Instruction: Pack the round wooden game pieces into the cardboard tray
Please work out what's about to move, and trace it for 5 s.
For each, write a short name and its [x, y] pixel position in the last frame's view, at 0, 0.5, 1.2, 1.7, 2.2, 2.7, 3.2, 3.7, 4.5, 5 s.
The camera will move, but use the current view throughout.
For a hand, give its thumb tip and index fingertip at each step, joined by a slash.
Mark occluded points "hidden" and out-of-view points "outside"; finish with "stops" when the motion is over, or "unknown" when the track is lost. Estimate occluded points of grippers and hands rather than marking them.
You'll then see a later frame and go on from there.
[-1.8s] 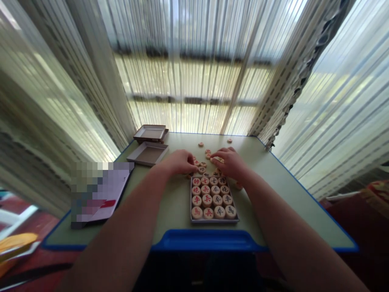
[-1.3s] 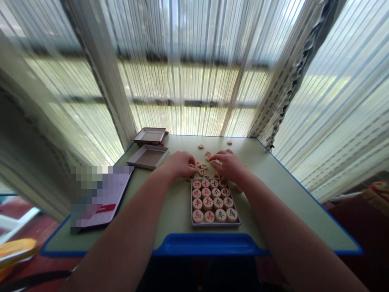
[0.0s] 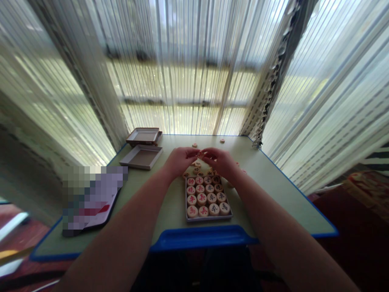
round wooden game piece: [202, 154] [201, 154] [203, 156] [208, 178] hidden hidden hidden hidden hidden hidden
round wooden game piece: [198, 155] [197, 154] [195, 160] [201, 180] hidden hidden hidden hidden hidden hidden
left hand: [199, 159]/[202, 152] [200, 158]/[201, 153] [197, 163]/[199, 153] [205, 185]/[205, 176] [208, 212]/[208, 201] [196, 211]/[204, 211] [194, 214]/[204, 210] [193, 209]/[201, 202] [188, 197]/[197, 194] [182, 191]/[191, 179]
right hand: [203, 158]/[200, 153] [201, 157]/[199, 153] [205, 159]/[205, 156] [209, 184]/[208, 176] [209, 210]/[209, 198] [206, 215]/[206, 206] [208, 216]/[205, 211] [208, 215]/[207, 211] [208, 214]/[204, 207] [208, 215]/[204, 206]

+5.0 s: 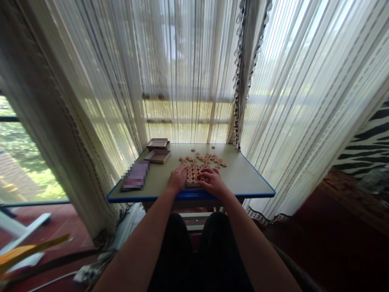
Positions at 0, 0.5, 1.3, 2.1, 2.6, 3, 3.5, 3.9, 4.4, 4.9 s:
left hand: [185, 172]/[190, 167] [185, 171]/[189, 166] [186, 171]/[190, 167] [181, 152]/[185, 152] [186, 148]/[189, 149] [181, 147]/[183, 148] [153, 140]/[156, 137] [148, 145]/[148, 142] [149, 142]/[151, 145] [147, 145]/[145, 143]
right hand: [199, 182]/[197, 178] [200, 182]/[198, 179] [214, 171]/[210, 169] [202, 155]/[198, 154] [207, 155]/[205, 156] [207, 155]/[205, 155] [178, 140]/[177, 141] [165, 143]/[167, 138] [165, 144]/[164, 145] [163, 144]/[162, 143]

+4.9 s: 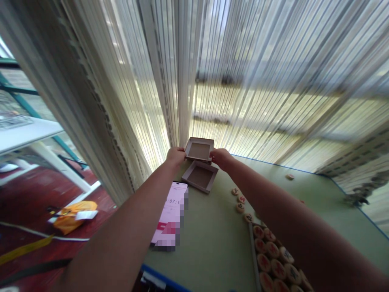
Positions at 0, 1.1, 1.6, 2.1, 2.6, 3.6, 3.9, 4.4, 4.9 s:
printed cardboard box lid: [199, 149] [264, 177] [292, 242] [285, 242] [285, 245] [297, 254] [315, 273] [276, 256] [293, 245]
left hand: [189, 153]/[187, 149] [261, 174]/[256, 173] [266, 233]/[270, 220] [269, 245]/[267, 215] [277, 248]/[272, 227] [276, 258]/[264, 227] [279, 268]/[292, 276] [274, 267]/[273, 241] [303, 289]/[278, 249]
right hand: [210, 155]/[209, 154] [300, 194]/[291, 177] outside/[347, 274] outside/[324, 257] outside/[331, 267] outside outside outside [360, 269]/[329, 258]

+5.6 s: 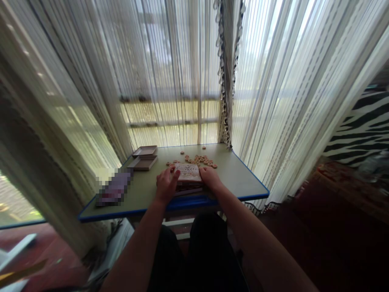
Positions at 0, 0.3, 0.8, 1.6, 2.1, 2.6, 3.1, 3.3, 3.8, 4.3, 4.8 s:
printed cardboard box lid: [188, 174] [187, 175] [185, 179] [184, 180] [183, 178] [185, 180] [199, 184] [203, 183] [198, 183] [197, 185] [204, 185]
left hand: [177, 171]/[175, 168] [174, 170]/[174, 170] [171, 179]/[172, 175] [171, 180]/[170, 170] [174, 178]/[176, 172] [181, 180]/[182, 172] [197, 185]/[197, 176] [202, 185]/[203, 178] [194, 176]/[189, 167] [191, 174]/[187, 167] [197, 173]/[194, 164]
right hand: [200, 167]/[198, 173] [198, 167]/[197, 174] [195, 169]/[195, 176] [193, 175]/[193, 171] [189, 181]/[189, 168] [189, 185]/[188, 171] [204, 183]/[200, 175] [205, 184]/[202, 175] [202, 185]/[204, 171] [201, 176]/[202, 165] [212, 171]/[210, 166]

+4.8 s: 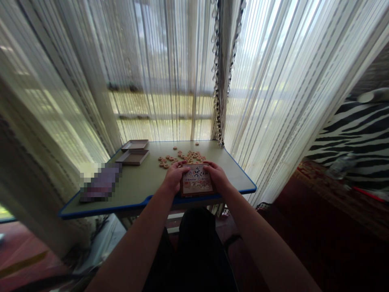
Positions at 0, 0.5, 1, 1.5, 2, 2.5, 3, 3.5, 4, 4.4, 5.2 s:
printed cardboard box lid: [196, 180] [218, 180] [226, 179] [228, 178] [227, 166] [217, 153] [211, 145] [210, 142] stops
left hand: [190, 168]/[187, 160] [205, 173]/[203, 165] [235, 192]/[229, 180] [236, 191]/[228, 171] [234, 176]/[225, 162] [222, 160]/[215, 155] [213, 152]/[208, 144] [211, 148]/[207, 145] [211, 147]/[208, 141] [202, 139]/[202, 139] [182, 148]/[183, 143]
right hand: [205, 167]/[203, 162] [224, 169]/[222, 164] [234, 170]/[231, 166] [230, 175]/[228, 167] [232, 163]/[228, 164] [221, 153]/[219, 154] [216, 150]/[214, 147] [215, 146]/[213, 145] [213, 147]/[211, 143] [213, 147]/[211, 143] [199, 149]/[196, 149]

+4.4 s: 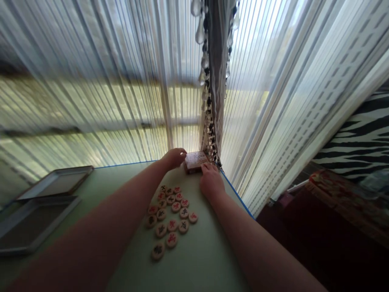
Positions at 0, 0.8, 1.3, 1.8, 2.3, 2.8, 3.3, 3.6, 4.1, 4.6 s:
empty white cardboard tray: [33, 224] [33, 224] [33, 224] [43, 221] [56, 227] [78, 237] [79, 248] [91, 255] [106, 264] [108, 265]
left hand: [186, 158]/[187, 156] [142, 194]/[147, 177] outside outside/[16, 226] outside/[13, 229] [24, 257]/[32, 232] [56, 241]/[52, 226] [68, 236]/[72, 226] [100, 208]/[105, 206] [105, 233]/[116, 223]
right hand: [204, 174]/[201, 165] [177, 187]/[175, 182] [50, 249]/[54, 228] [25, 264]/[39, 247] [56, 253]/[71, 242] [98, 250]/[96, 240] [130, 229]/[124, 217] [148, 208]/[148, 200] [169, 199]/[180, 194] [167, 202]/[176, 199]

